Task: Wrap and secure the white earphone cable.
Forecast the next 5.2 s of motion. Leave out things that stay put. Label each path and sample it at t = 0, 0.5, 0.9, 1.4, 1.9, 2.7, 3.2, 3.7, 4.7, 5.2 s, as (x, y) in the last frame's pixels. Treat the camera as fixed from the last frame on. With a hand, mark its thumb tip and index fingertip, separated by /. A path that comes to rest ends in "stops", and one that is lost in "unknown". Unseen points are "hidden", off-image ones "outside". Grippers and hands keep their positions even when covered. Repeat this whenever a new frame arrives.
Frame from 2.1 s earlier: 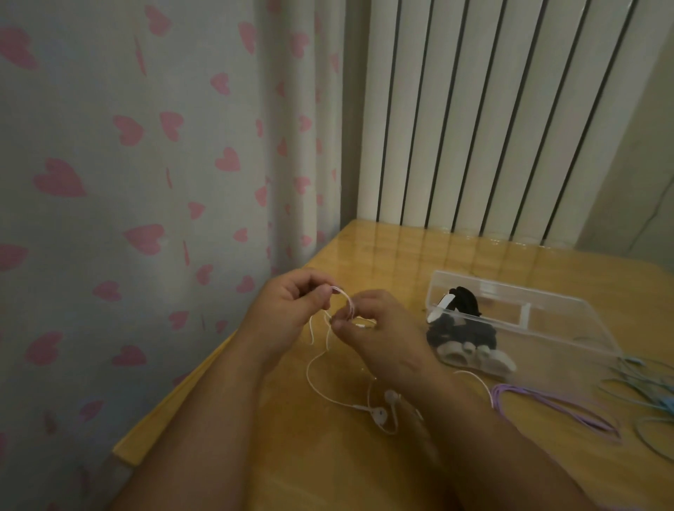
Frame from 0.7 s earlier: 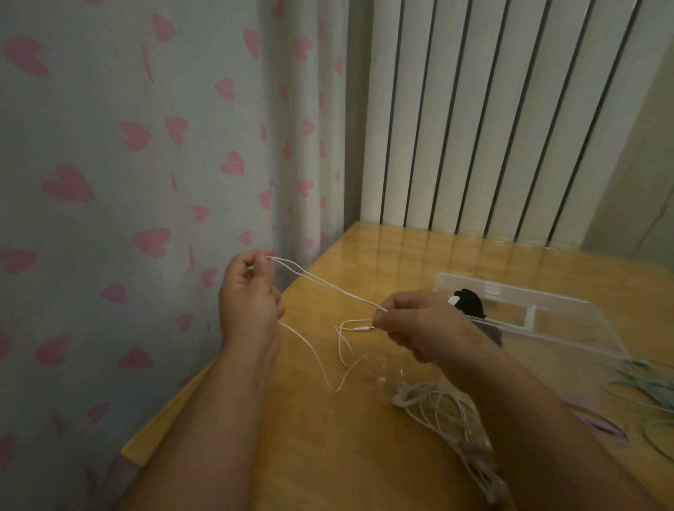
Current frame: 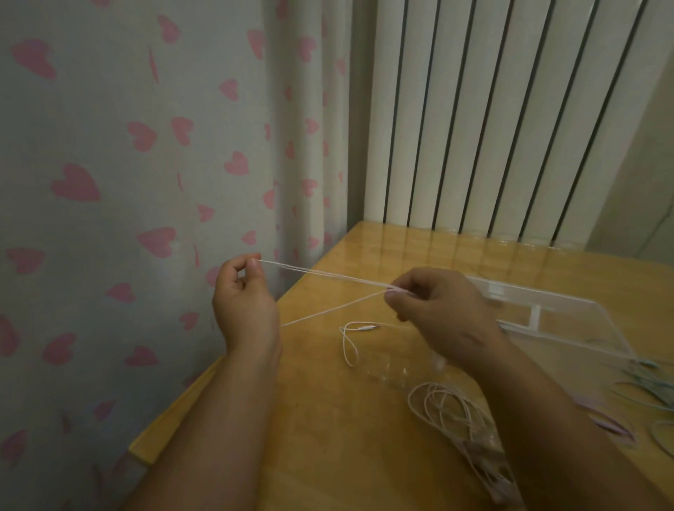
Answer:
white wired earphones: (342, 287) (390, 280) (368, 285) (356, 282) (378, 289) (376, 285) (368, 305) (368, 304) (364, 284) (390, 293)
left hand: (249, 258)/(262, 255) (276, 277)/(262, 253) (366, 289)/(371, 288) (273, 284)/(279, 285) (375, 298)/(373, 301) (298, 284)/(310, 283) (362, 282)/(364, 260) (360, 309)/(368, 299) (281, 287)/(291, 294) (326, 304)/(328, 259)
right hand: (385, 286)/(384, 295) (405, 272)/(399, 285) (391, 278)/(387, 292) (414, 267)/(411, 281) (390, 277)/(389, 289) (430, 251)/(415, 267) (398, 265)/(384, 278) (409, 259)/(393, 271) (426, 254)/(419, 266) (422, 256)/(405, 269)

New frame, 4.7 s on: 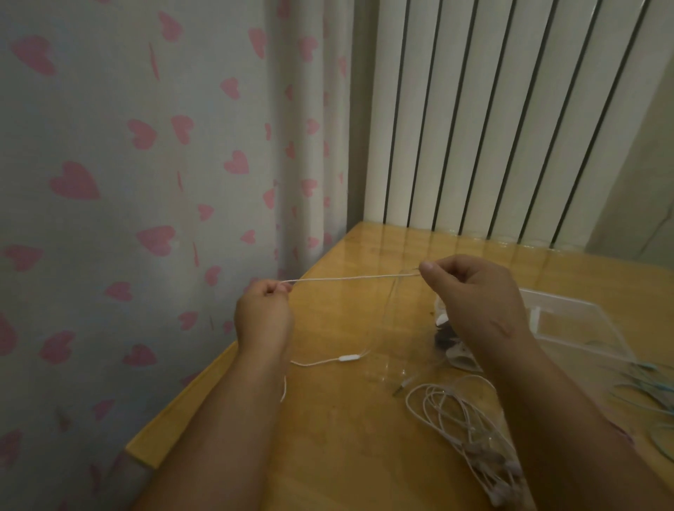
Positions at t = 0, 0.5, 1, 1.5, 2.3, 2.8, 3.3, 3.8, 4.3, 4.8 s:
white wired earphones: (363, 284) (389, 293) (375, 287) (371, 275) (377, 281) (376, 292) (386, 288) (357, 306) (358, 298) (360, 301)
left hand: (280, 286)/(290, 294) (325, 304)/(328, 259) (366, 298)/(365, 303) (329, 279)/(329, 272) (307, 296)/(302, 266) (376, 301)/(369, 311) (333, 300)/(334, 308) (344, 294)/(346, 294) (339, 285)/(338, 279) (306, 272)/(312, 276)
right hand: (426, 255)/(419, 267) (422, 257)/(405, 269) (406, 270)/(388, 262) (432, 263)/(423, 253) (424, 267)/(431, 278) (400, 269)/(380, 267) (460, 246)/(450, 262) (417, 270)/(415, 298) (361, 318)/(361, 311) (370, 328)/(367, 340)

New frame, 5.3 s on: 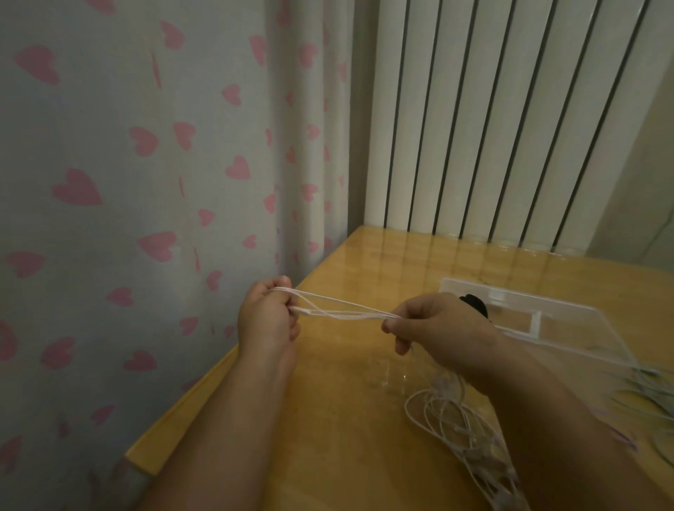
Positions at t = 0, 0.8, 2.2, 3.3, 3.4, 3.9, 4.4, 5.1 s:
white wired earphones: (353, 311) (357, 310) (357, 288) (338, 330) (339, 334) (369, 345) (372, 341) (382, 303)
left hand: (287, 294)/(291, 284) (291, 279)/(290, 283) (281, 250)/(299, 228) (263, 267)/(284, 281) (269, 265)/(288, 283) (354, 286)/(347, 325) (362, 295)/(352, 332) (353, 298)/(357, 297)
right hand: (385, 319)/(387, 339) (396, 313)/(402, 325) (408, 265)/(391, 309) (375, 334)/(377, 366) (380, 332)/(375, 357) (378, 292)/(378, 289) (376, 299)/(369, 303) (405, 282)/(397, 290)

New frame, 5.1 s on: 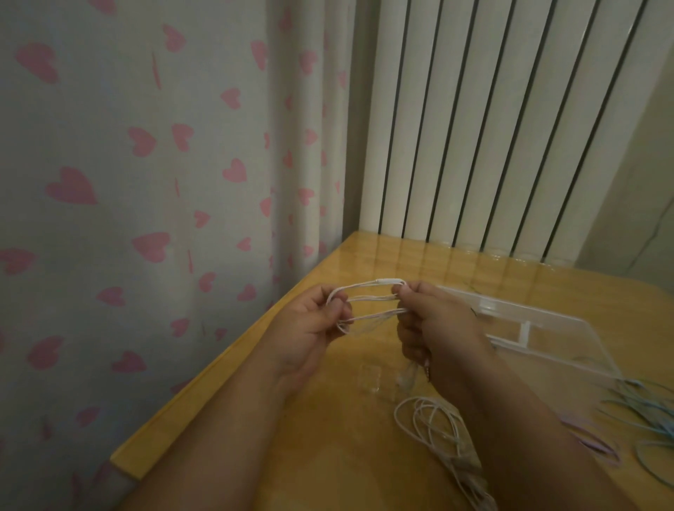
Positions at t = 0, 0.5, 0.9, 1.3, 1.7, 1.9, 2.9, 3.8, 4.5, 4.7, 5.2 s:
white wired earphones: (375, 310) (375, 315) (383, 324) (386, 326) (381, 321) (375, 327) (370, 327) (382, 296) (389, 377) (394, 403) (419, 415)
left hand: (346, 304)/(350, 303) (340, 289)/(347, 304) (366, 303)/(365, 316) (369, 311)/(368, 320) (348, 304)/(358, 294) (340, 298)/(345, 292) (336, 303)/(345, 296) (327, 314)/(333, 297) (374, 349)/(387, 345) (371, 377)/(380, 366) (400, 407)/(404, 376)
right hand: (397, 289)/(389, 297) (400, 283)/(395, 305) (411, 290)/(396, 322) (425, 293)/(423, 289) (410, 304)/(392, 315) (389, 312)/(368, 330) (377, 310)/(365, 345) (386, 300)/(374, 321) (376, 358)/(373, 388) (384, 383)/(387, 374) (413, 410)/(406, 404)

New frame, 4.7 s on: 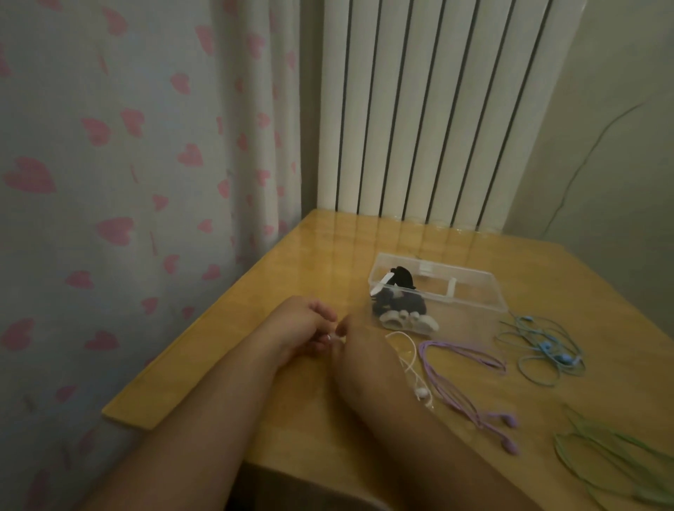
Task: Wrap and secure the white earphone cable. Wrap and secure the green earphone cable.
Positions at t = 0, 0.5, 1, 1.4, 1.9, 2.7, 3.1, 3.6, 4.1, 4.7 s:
white wired earphones: (335, 339) (348, 343) (388, 343) (392, 353) (394, 355) (394, 358) (400, 368) (409, 361) stops
green wired earphones: (616, 459) (616, 459) (616, 459) (616, 459) (616, 459) (616, 459) (616, 459) (616, 459) (616, 459) (663, 500)
left hand: (325, 332)/(332, 322) (349, 352)/(352, 328) (385, 346)/(394, 332) (394, 333)/(392, 329) (394, 339)/(394, 339) (392, 341)/(400, 330) (388, 327)/(392, 313) (414, 311)/(423, 303) (534, 376)/(541, 358) (586, 450)/(600, 396)
right hand: (334, 333)/(337, 327) (357, 351)/(353, 349) (393, 357)/(385, 346) (403, 351)/(396, 345) (409, 359)/(400, 358) (406, 363)/(398, 358) (419, 335)/(409, 332) (446, 328)/(434, 327) (553, 380)/(552, 365) (606, 471)/(634, 442)

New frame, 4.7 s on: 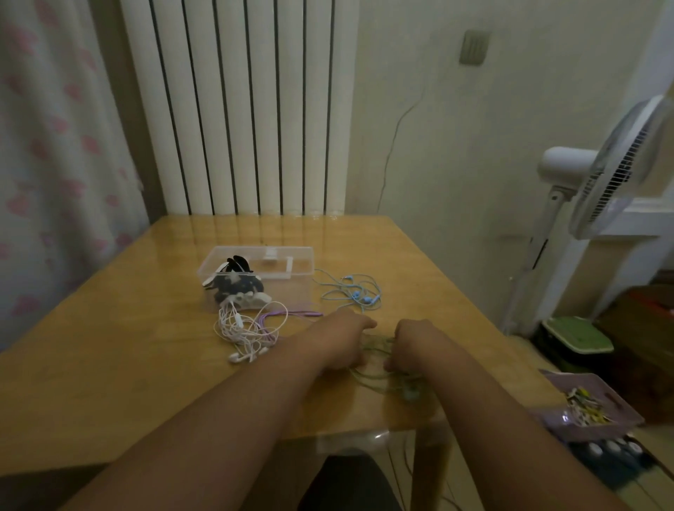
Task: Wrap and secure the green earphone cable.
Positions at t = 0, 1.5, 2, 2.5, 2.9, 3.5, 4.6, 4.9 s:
green wired earphones: (383, 363) (272, 237) (126, 274) (110, 316) (112, 317) (115, 303) (115, 324) (113, 318)
left hand: (364, 353)/(376, 316) (277, 237)/(274, 238) (157, 267)/(150, 269) (112, 297)/(127, 296) (71, 284)/(75, 294) (146, 309)/(160, 309) (106, 289)/(99, 299) (101, 288)/(99, 297)
right hand: (381, 364)/(402, 339) (309, 235)/(303, 237) (182, 264)/(172, 274) (163, 310)/(164, 297) (180, 270)/(173, 271) (174, 264)/(168, 271) (168, 316)/(161, 318) (161, 268)/(162, 290)

